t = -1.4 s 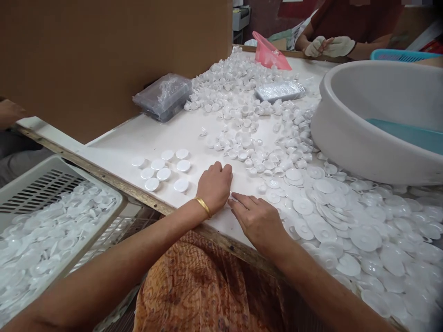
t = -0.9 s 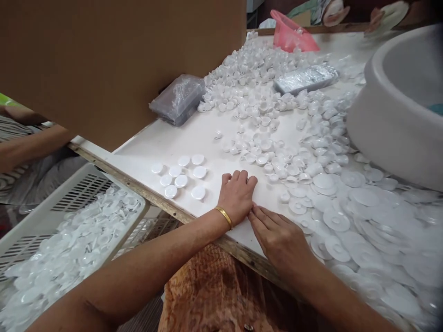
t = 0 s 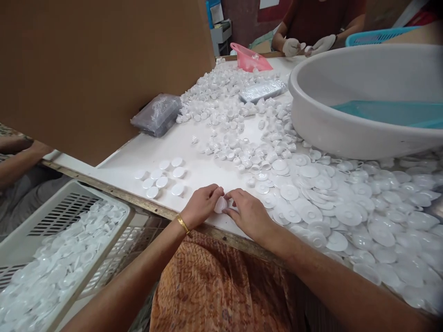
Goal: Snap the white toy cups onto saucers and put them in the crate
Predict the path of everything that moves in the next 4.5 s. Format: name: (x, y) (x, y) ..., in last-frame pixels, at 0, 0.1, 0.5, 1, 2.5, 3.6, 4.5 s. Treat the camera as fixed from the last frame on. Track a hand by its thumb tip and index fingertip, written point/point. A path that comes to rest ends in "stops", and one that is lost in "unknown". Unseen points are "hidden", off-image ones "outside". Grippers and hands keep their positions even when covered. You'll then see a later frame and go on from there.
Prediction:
white toy cup on saucer: (220, 205) (223, 194) (220, 200) (221, 202) (169, 191) stops
white toy saucer: hidden hidden hidden hidden (236, 216) (229, 196) hidden
small white toy cup: hidden hidden hidden hidden (251, 187) (234, 193) hidden
left hand: (224, 188)/(225, 198) (230, 193)/(230, 189) (216, 204)/(224, 187) (216, 205)/(223, 188) (237, 221)/(238, 209) (226, 204)/(231, 198) (227, 213)/(231, 198)
right hand: (226, 209)/(224, 202) (228, 203)/(226, 200) (231, 202)/(226, 189) (225, 206)/(219, 193) (251, 193)/(252, 195) (227, 198)/(232, 192) (233, 197)/(225, 197)

